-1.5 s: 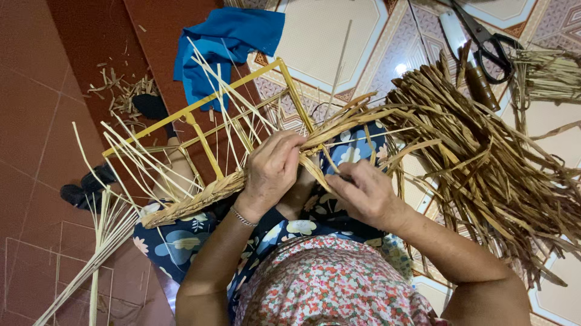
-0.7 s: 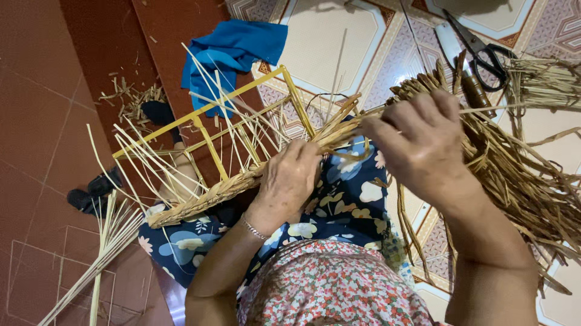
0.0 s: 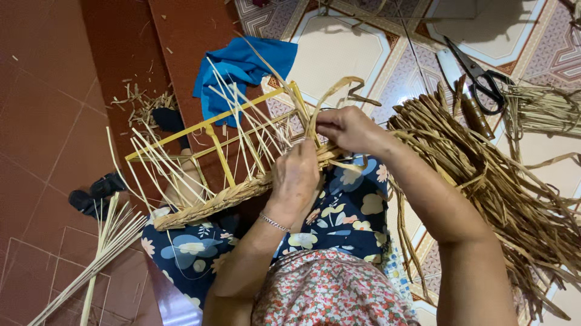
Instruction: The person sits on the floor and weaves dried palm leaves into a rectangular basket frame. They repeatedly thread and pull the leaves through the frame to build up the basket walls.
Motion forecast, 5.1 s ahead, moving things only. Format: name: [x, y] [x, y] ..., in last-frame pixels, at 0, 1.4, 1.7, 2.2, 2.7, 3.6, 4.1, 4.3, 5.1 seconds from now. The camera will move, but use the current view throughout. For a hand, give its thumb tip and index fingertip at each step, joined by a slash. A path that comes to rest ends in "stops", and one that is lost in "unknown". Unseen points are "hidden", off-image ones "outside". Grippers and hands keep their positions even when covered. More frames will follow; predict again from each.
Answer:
yellow rectangular basket frame with woven base: [231, 163] [230, 159] [233, 155] [226, 132] [168, 139] [50, 172] [99, 148] [174, 116] [202, 142]
bunch of dried palm leaf strands: [329, 145] [342, 145] [351, 149] [352, 132] [275, 115] [114, 236] [181, 204] [224, 181] [239, 214]
left hand: [309, 147]/[308, 143] [316, 162]/[319, 153] [329, 150]/[322, 160] [327, 109]/[315, 120] [208, 77]/[205, 86] outside/[17, 253] [41, 207]/[64, 209] [101, 170]/[112, 183] [160, 200]/[168, 201]
right hand: [320, 132]/[308, 123] [358, 111]/[345, 113] [353, 123]/[345, 134] [405, 85]/[392, 88] [330, 122]/[319, 121] [187, 240]/[185, 235] [283, 187]/[280, 180] [328, 175]/[326, 166] [346, 247]/[335, 233]

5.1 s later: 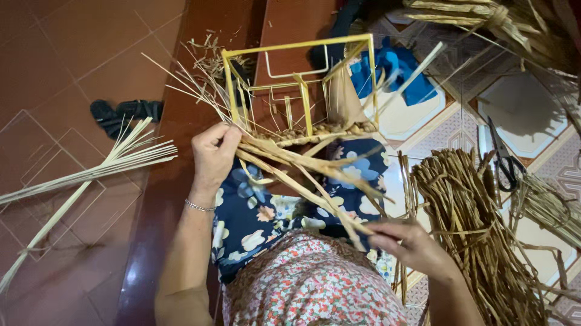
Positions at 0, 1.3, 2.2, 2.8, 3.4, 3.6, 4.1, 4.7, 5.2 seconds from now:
yellow rectangular basket frame with woven base: [300, 98] [309, 110] [307, 114] [303, 109] stops
bunch of dried palm leaf strands: [295, 172] [290, 173] [285, 192] [269, 191] [262, 191] [262, 196] [294, 144] [305, 149] [305, 164]
left hand: [238, 127]/[242, 133] [261, 176]/[254, 151] [260, 168]/[260, 150] [250, 172]/[254, 155] [256, 175]/[250, 158] [251, 177]/[248, 169] [262, 148]/[255, 133] [265, 159]/[260, 146] [264, 161]/[258, 155]
right hand: [372, 242]/[364, 228] [326, 193]/[331, 185] [318, 308]/[332, 292] [276, 162]/[268, 151] [272, 152]/[260, 133] [263, 152]/[253, 131] [275, 170]/[272, 164] [264, 178]/[250, 158] [335, 168]/[346, 166]

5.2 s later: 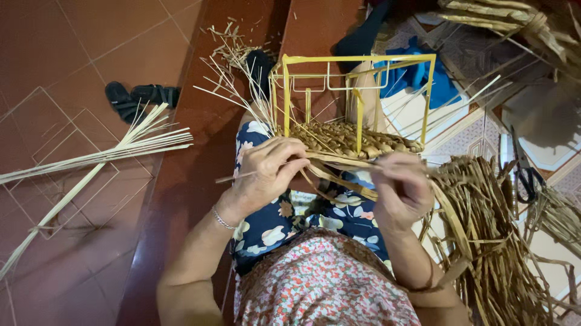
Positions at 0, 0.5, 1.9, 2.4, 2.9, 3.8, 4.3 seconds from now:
bunch of dried palm leaf strands: [345, 168] [347, 184] [326, 172] [315, 176] [322, 184] [335, 189] [336, 188]
left hand: [304, 162]/[300, 156] [303, 172]/[303, 164] [309, 150]/[311, 153] [309, 148]/[305, 155] [308, 146]/[306, 146] [324, 158]/[320, 150] [324, 152]/[324, 144]
right hand: [374, 173]/[387, 172] [375, 213]/[372, 203] [344, 173]/[344, 165] [333, 193]/[338, 186] [344, 198]/[349, 217] [326, 154]/[333, 143] [347, 149]/[366, 122]

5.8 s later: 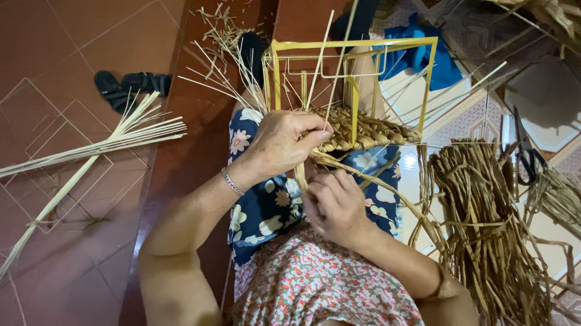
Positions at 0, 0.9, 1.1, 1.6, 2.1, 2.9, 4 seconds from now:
bunch of dried palm leaf strands: [318, 168] [339, 161] [344, 162] [339, 179] [341, 176] [335, 156] [338, 144]
left hand: [326, 133]/[328, 130] [320, 148]/[326, 144] [318, 145]/[325, 140] [311, 145]/[322, 141] [311, 149]/[321, 143] [316, 144]/[323, 138] [328, 162]/[327, 134]
right hand: [307, 193]/[312, 187] [344, 171]/[355, 155] [358, 181]/[362, 160] [383, 165]/[388, 159] [389, 119]/[390, 113] [333, 179]/[349, 145] [360, 141]/[353, 147]

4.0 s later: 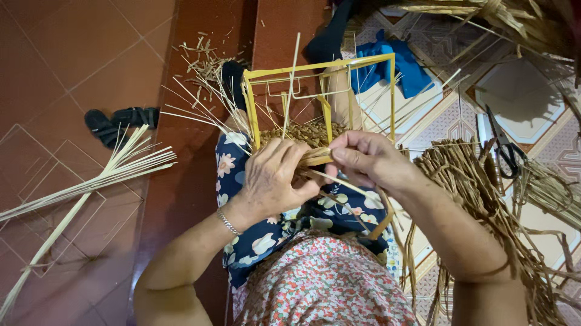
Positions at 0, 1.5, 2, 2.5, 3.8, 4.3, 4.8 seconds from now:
bunch of dried palm leaf strands: [318, 158] [314, 173] [313, 173] [323, 187] [338, 168] [340, 167] [333, 168]
left hand: [310, 175]/[306, 149] [304, 148]/[306, 107] [305, 151]/[300, 130] [305, 156]/[306, 150] [304, 184]/[326, 153] [321, 166]/[323, 148] [308, 175]/[308, 172]
right hand: [338, 152]/[333, 159] [301, 190]/[322, 172] [311, 179]/[318, 170] [319, 214]/[324, 185] [349, 177]/[354, 162] [348, 162]/[346, 160] [324, 153]/[334, 146]

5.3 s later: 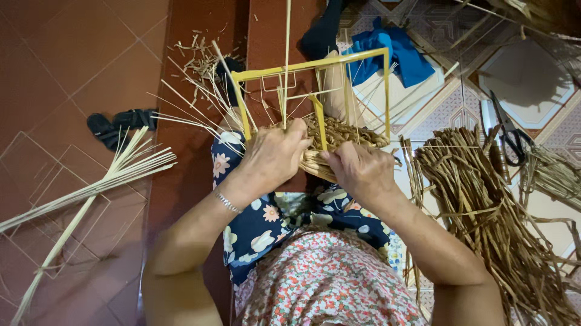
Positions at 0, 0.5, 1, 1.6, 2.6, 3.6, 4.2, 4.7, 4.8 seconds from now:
yellow rectangular basket frame with woven base: [316, 110] [314, 104] [303, 108] [310, 105] stops
bunch of dried palm leaf strands: [318, 165] [341, 163] [320, 159] [318, 156] [325, 144] [331, 152] [331, 145] [324, 153] [323, 152]
left hand: [308, 141]/[298, 133] [303, 129]/[294, 128] [294, 130]/[288, 129] [299, 132]/[304, 127] [300, 148]/[303, 134] [310, 161]/[306, 130] [300, 158]/[308, 142] [304, 160]/[311, 148] [303, 157]/[308, 146]
right hand: [323, 152]/[344, 159] [402, 180]/[404, 186] [321, 187]/[333, 173] [323, 169]/[327, 160] [350, 131]/[344, 126] [320, 123]/[312, 119] [328, 113]/[325, 113] [338, 166]/[335, 157] [346, 170]/[342, 168]

